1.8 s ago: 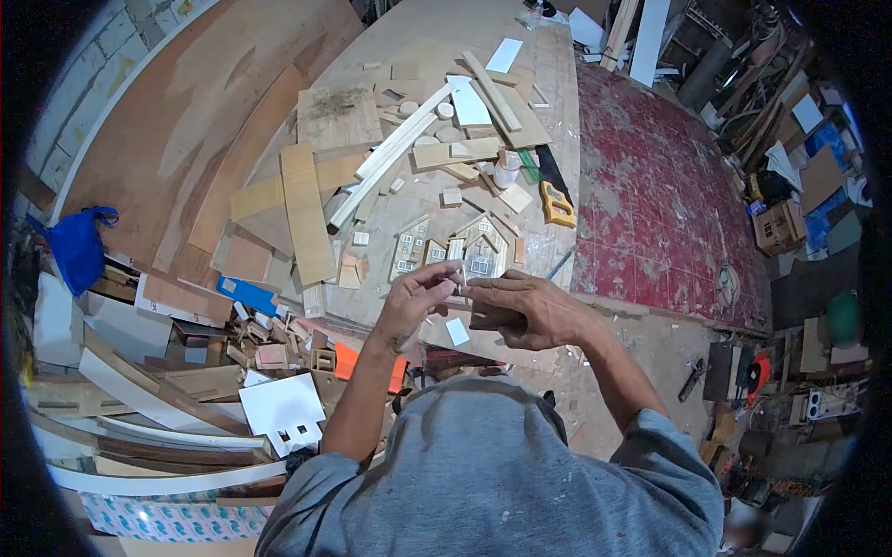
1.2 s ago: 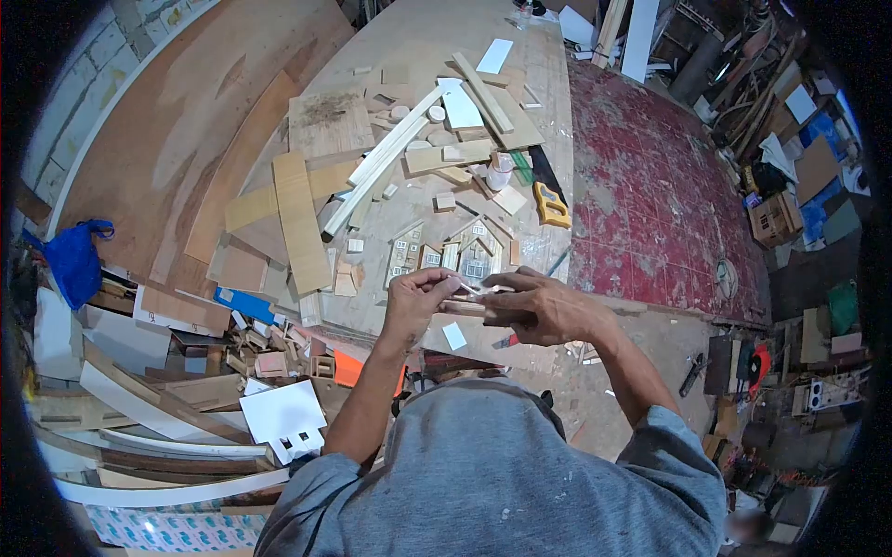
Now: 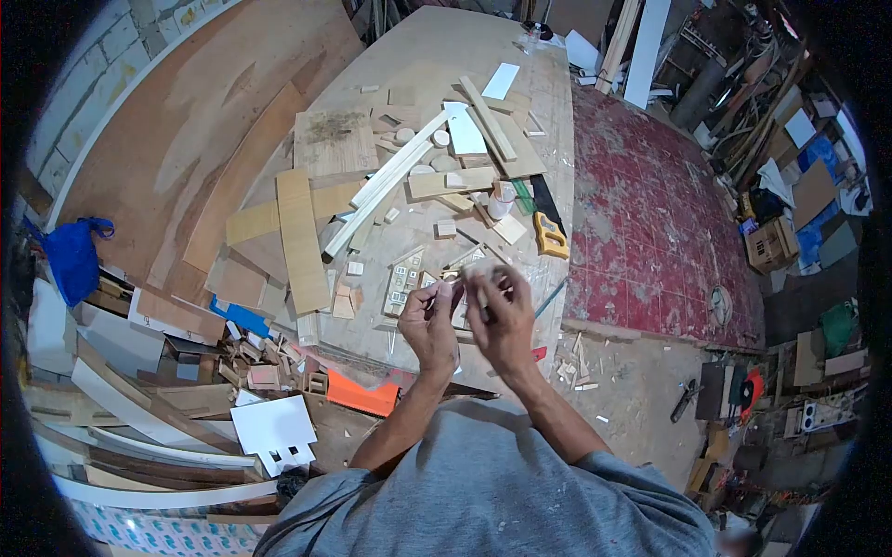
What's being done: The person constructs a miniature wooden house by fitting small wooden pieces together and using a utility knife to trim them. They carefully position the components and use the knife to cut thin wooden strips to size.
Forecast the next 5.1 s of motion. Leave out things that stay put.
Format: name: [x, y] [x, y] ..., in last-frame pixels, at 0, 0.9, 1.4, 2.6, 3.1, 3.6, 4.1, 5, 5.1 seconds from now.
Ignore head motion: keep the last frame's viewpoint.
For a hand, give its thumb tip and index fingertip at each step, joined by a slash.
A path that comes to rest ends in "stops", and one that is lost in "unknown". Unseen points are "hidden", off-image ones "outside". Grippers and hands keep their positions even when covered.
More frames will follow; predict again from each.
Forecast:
dark red sanding block: [478, 285] [480, 268] [477, 272] [506, 255] [486, 297] [485, 298] [498, 289] [542, 277] [525, 287]
thin pale strip: [454, 283] [455, 284] [452, 288] [454, 278] [451, 275] [451, 276] [467, 282] [475, 275] [473, 273]
right hand: [473, 301]/[478, 274] [480, 293]/[485, 265] [474, 298]/[479, 268] [503, 279]/[505, 253] [493, 313]/[488, 266] [490, 322]/[477, 266] [497, 306]/[502, 274] [535, 285]/[542, 253] [530, 305]/[531, 261]

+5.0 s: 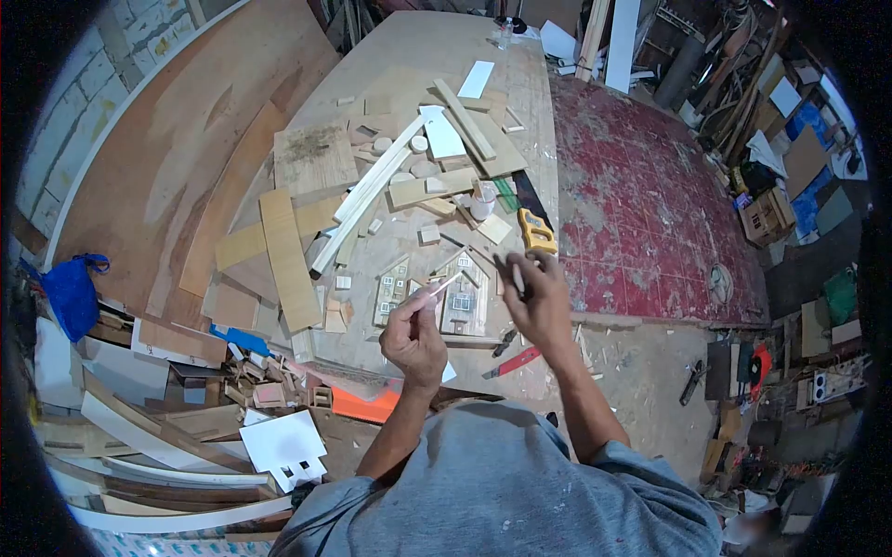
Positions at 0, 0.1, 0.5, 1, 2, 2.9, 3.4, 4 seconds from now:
dark red sanding block: [519, 278] [499, 292] [482, 314] [481, 315] [486, 275] [487, 290] [512, 260] [494, 291]
thin pale strip: [446, 284] [444, 282] [453, 296] [455, 303] [461, 297] [455, 290] [467, 290] [463, 296]
left hand: [428, 301]/[426, 296] [425, 300]/[423, 296] [443, 303]/[441, 292] [450, 307]/[455, 308] [456, 305]/[456, 308] [447, 295]/[451, 296] [454, 299]/[460, 301] [453, 302]/[455, 300]
right hand: [511, 287]/[516, 254] [505, 310]/[503, 264] [488, 335]/[472, 270] [497, 337]/[467, 280] [484, 309]/[480, 290] [479, 307]/[473, 284] [510, 278]/[508, 256] [484, 311]/[479, 288]

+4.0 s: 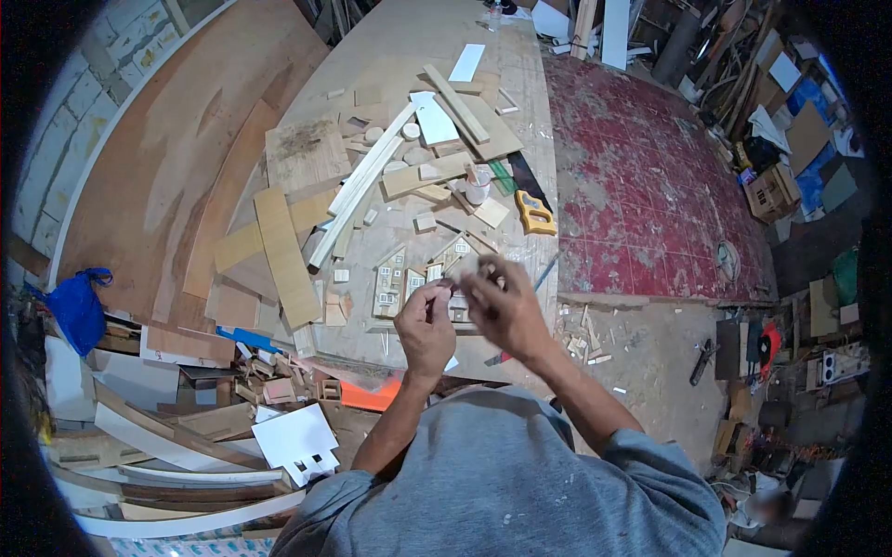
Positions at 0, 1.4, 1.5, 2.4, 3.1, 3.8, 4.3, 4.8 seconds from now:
dark red sanding block: [484, 278] [464, 330] [479, 343] [507, 359] [503, 360] stops
thin pale strip: [453, 285] [382, 335] [372, 363] [390, 345] stops
left hand: [442, 292]/[445, 289] [377, 351]/[384, 349] [372, 361]/[373, 363] [391, 355]/[394, 368] [385, 358]/[381, 355] [378, 364]/[373, 354] [382, 359]/[380, 357] [394, 361]/[390, 359]
right hand: [474, 300]/[467, 276] [461, 318]/[456, 312] [475, 330]/[471, 324] [504, 345]/[500, 339] [500, 350]/[496, 343] stops

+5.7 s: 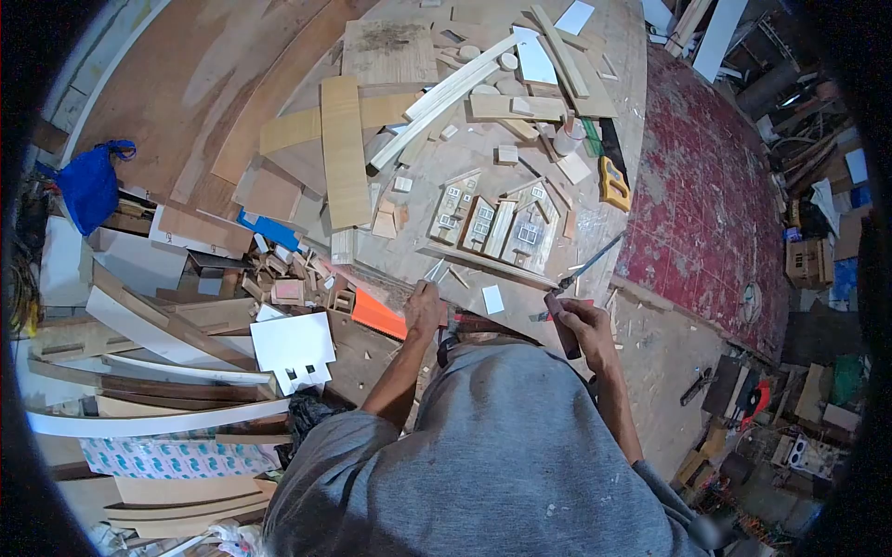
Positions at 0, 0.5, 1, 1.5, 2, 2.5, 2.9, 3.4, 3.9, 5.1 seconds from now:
dark red sanding block: [562, 326] [563, 326] [565, 326] [571, 321] [562, 320] [565, 372] [583, 360] [619, 354] [636, 372] [568, 215]
thin saw with black handle: [588, 265] [588, 265] [588, 265] [588, 265] [588, 265] [588, 265] [588, 265] [596, 264] [586, 242] [579, 248]
left hand: [436, 292]/[434, 290] [436, 285]/[431, 286] [452, 279]/[447, 277] [452, 287]/[451, 289] [457, 293]/[456, 291] [457, 296]/[458, 294] [459, 291]/[458, 290] [561, 291]/[559, 288] [576, 270]/[573, 265] [472, 307]/[467, 294]
right hand: [563, 314]/[558, 304] [562, 315]/[559, 307] [566, 314]/[561, 305] [575, 310]/[569, 304] [562, 307]/[558, 299] [568, 359]/[566, 351] [589, 346]/[585, 339] [626, 342]/[623, 337] [646, 360]/[641, 355] [567, 214]/[574, 205]

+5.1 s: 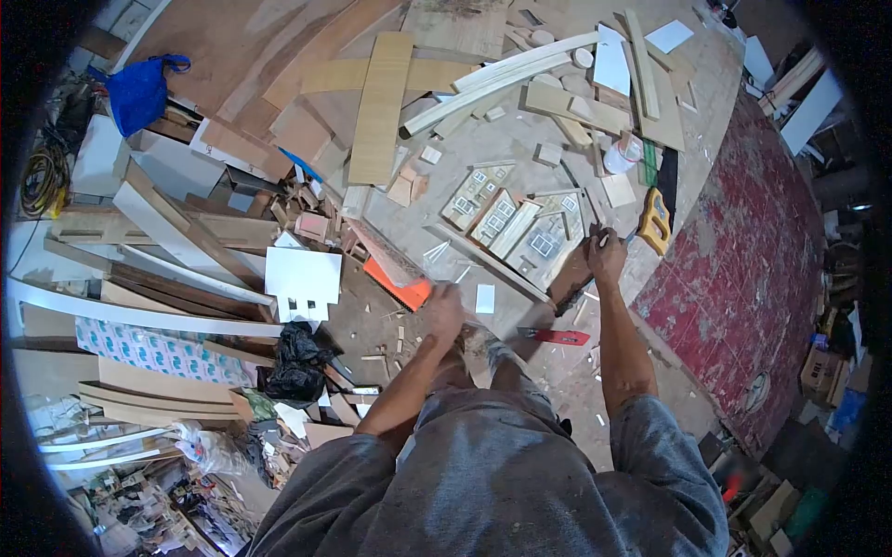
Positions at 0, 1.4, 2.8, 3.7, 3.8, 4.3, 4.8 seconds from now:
dark red sanding block: [595, 238] [605, 258] stops
red utility knife: [556, 336] [551, 328] [517, 330] [530, 342] [531, 343] [531, 347] [548, 359]
small white rectangular sheet: [485, 298] [485, 298] hidden [517, 321] stops
left hand: [461, 300]/[461, 285] [429, 279]/[433, 263] unknown
right hand: [593, 237]/[604, 229] [563, 347]/[564, 338] [515, 348]/[518, 352] [536, 357]/[537, 360] [536, 358]/[537, 362] [532, 364]/[537, 369] [542, 378]/[543, 382]

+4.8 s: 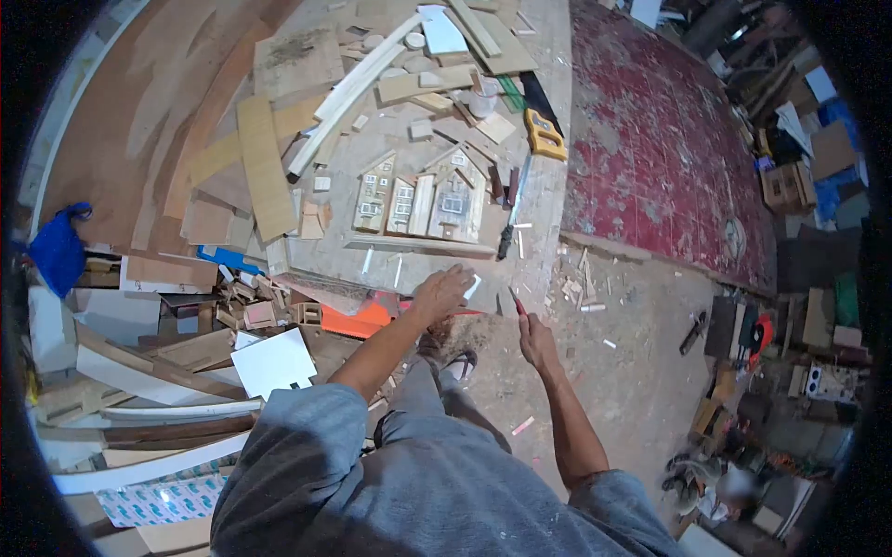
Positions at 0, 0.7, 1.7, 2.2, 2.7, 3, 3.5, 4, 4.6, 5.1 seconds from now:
red utility knife: [519, 304] [481, 296] [480, 295] [480, 295] [480, 297] [480, 297] [480, 302] [480, 310] [480, 328] [481, 298]
right hand: [520, 318]/[525, 323] [478, 309]/[480, 313] [477, 306]/[480, 316] [474, 307]/[480, 316] [477, 308]/[481, 318] [475, 312]/[480, 321] [477, 315]/[482, 322] [477, 320]/[481, 329] [475, 338]/[481, 344] [481, 311]/[484, 319]

